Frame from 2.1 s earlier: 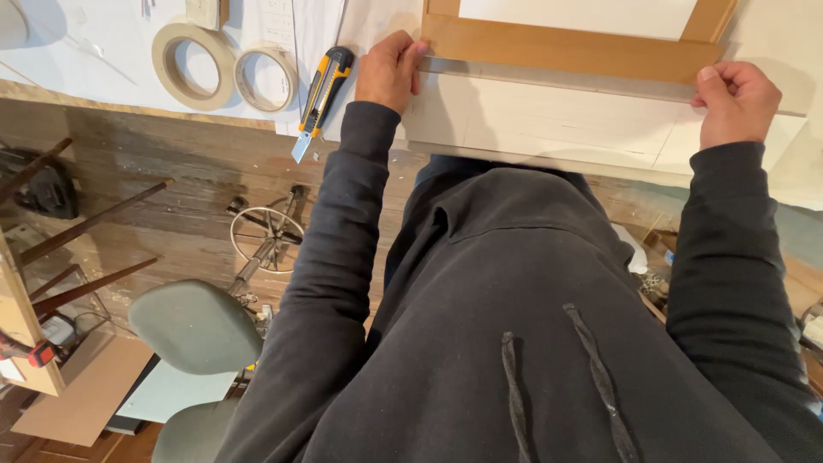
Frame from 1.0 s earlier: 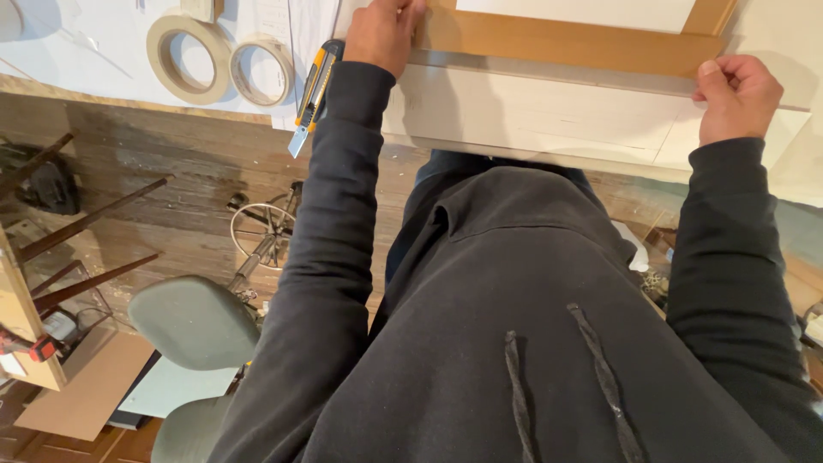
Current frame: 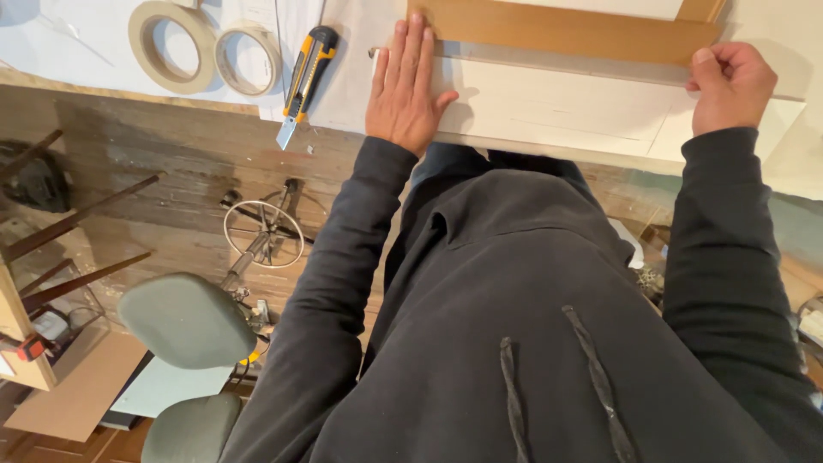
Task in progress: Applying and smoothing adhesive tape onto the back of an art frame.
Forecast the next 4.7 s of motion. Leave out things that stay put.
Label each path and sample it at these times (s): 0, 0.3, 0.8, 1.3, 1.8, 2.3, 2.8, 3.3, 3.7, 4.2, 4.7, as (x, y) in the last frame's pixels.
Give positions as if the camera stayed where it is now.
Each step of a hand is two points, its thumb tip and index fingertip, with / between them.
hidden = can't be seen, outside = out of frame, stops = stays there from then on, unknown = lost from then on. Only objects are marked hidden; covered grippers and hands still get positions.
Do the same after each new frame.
brown adhesive tape strip: (563, 31) (559, 27) (561, 28) (561, 30) (562, 32) (565, 34) (565, 35) (571, 36) (570, 35) (584, 37) (572, 31)
left hand: (457, 92)/(422, 28) (537, 131)/(537, 57) (456, 104)/(425, 40) (482, 110)/(483, 46) (526, 125)/(541, 53) (556, 139)/(574, 64) (603, 145)/(641, 74) (602, 146)/(643, 75) (601, 146)/(642, 76) (613, 149)/(657, 81) (666, 151)/(645, 142)
right hand: (706, 60)/(703, 61) (711, 59)/(706, 64) (702, 56)/(699, 58) (702, 54)/(701, 59) (697, 55)/(700, 60) (694, 58)/(697, 64) (689, 61)/(694, 62) (689, 62)/(695, 64) (683, 64)/(695, 68) (719, 71)/(724, 72) (689, 76)/(755, 64)

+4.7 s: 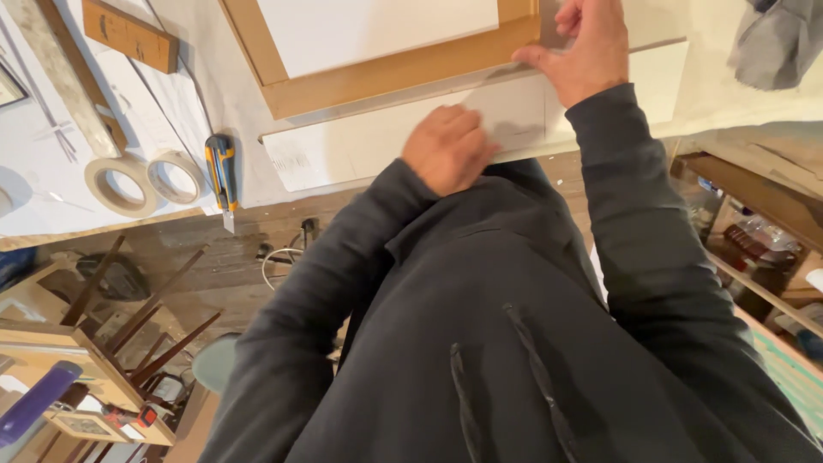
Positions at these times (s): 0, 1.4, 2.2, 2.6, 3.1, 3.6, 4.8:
gray cloth rag: (778, 45) (778, 45) (755, 11) outside (743, 11) (520, 138) (339, 196)
left hand: (497, 150)/(470, 151) (442, 155)/(426, 169) (236, 158)/(223, 180) (246, 135)/(225, 171) (334, 107)/(301, 133) (451, 214)/(484, 118) (265, 210)/(268, 220)
right hand: (520, 56)/(570, 26) (553, 84)/(594, 63) (629, 45)/(629, 59) (753, 3)/outside (761, 13)/outside (575, 121)/(539, 110) (355, 190)/(335, 170)

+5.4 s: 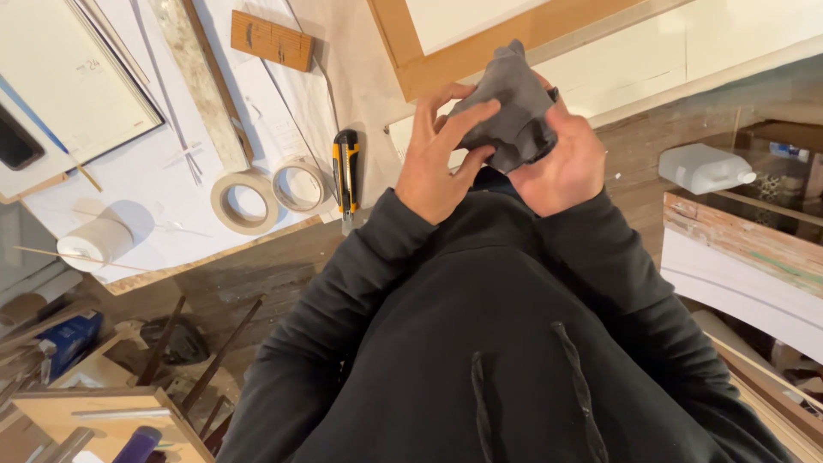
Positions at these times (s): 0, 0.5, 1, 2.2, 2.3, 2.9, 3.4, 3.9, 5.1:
gray cloth rag: (511, 109) (530, 106) (625, 36) outside (681, 2) outside outside outside (412, 140)
left hand: (489, 152)/(499, 112) (489, 148)/(481, 110) outside/(390, 35) outside/(397, 4) outside/(398, 3) outside/(398, 5) outside/(400, 3) outside/(394, 9) (389, 20)/(388, 30)
right hand: (535, 109)/(525, 68) (525, 115)/(523, 89) (637, 20)/(657, 1) (644, 10)/(640, 1) outside (592, 17)/outside outside outside (454, 138)/(446, 122)

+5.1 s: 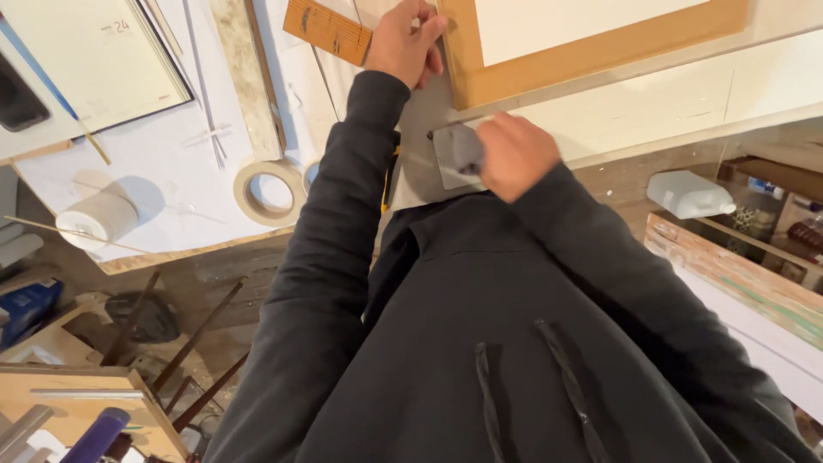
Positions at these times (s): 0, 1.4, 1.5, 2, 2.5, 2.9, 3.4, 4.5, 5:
gray cloth rag: (460, 148) outside outside stops
left hand: (441, 21)/(436, 31) (447, 70)/(437, 79) (447, 74)/(434, 80) (453, 88)/(442, 98) (454, 89)/(441, 97) (453, 88)/(442, 98) (452, 88)/(440, 98) (450, 91)/(447, 96) (442, 82)/(435, 85)
right hand: (494, 149)/(489, 132) outside (816, 5)/(809, 5) (743, 8)/(749, 10) outside outside (734, 4)/(741, 3) (678, 39)/(689, 41) (493, 91)/(502, 90)

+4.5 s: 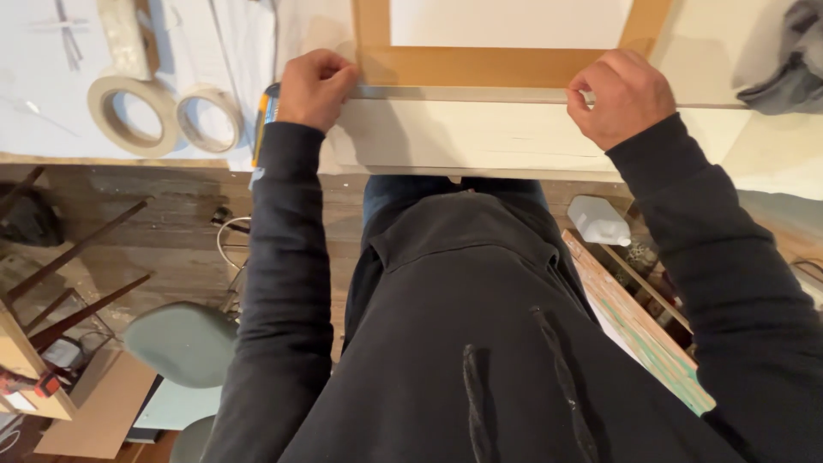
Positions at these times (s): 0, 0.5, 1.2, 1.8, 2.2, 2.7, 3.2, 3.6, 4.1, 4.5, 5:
small wooden block: hidden hidden (358, 90) (354, 74) (350, 79) (362, 82) (354, 89) (354, 92) (376, 74) (378, 72) (385, 61)
left hand: (352, 71)/(350, 75) (345, 58)/(340, 59) (375, 86)/(382, 51) (353, 95)/(343, 36) (355, 88)/(350, 42) (356, 96)/(330, 65) (356, 85)/(351, 58) (360, 87)/(359, 64) (359, 80)/(347, 64) (369, 85)/(354, 83) (368, 81)/(347, 77)
right hand: (579, 89)/(587, 96) (389, 87)/(397, 89) (401, 99)/(393, 59) (405, 86)/(391, 67) (397, 91)/(385, 71) (425, 86)/(413, 66) (406, 90)/(388, 74) (405, 91)/(390, 76) (432, 78)/(425, 53) (435, 75)/(433, 48) (442, 66)/(442, 40)

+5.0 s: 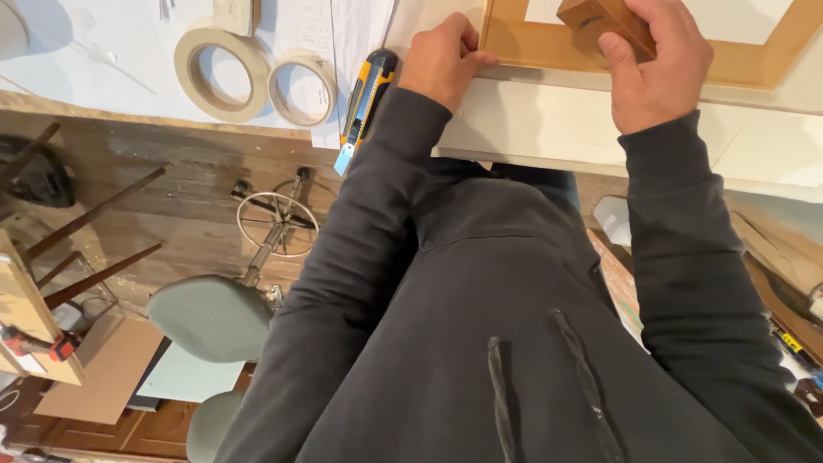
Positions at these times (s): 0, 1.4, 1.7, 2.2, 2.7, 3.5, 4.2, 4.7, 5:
small wooden block: (604, 26) (743, 71) (762, 71) (755, 73) (771, 55) (748, 59) (674, 37) (673, 51) (656, 53)
left hand: (492, 55)/(468, 48) (700, 81)/(738, 53) (725, 78)/(765, 51) (732, 74)/(742, 62) (735, 73)/(798, 19) (709, 89)/(768, 20) (657, 68)/(679, 5) (653, 88)/(673, 22) (638, 91)/(656, 30)
right hand: (615, 43)/(629, 11) (742, 110)/(821, 51) (764, 97)/(814, 59) (755, 86)/(806, 60) (750, 95)/outside (773, 97)/(794, 69) (759, 71)/(776, 87) (760, 74)/(778, 86) outside

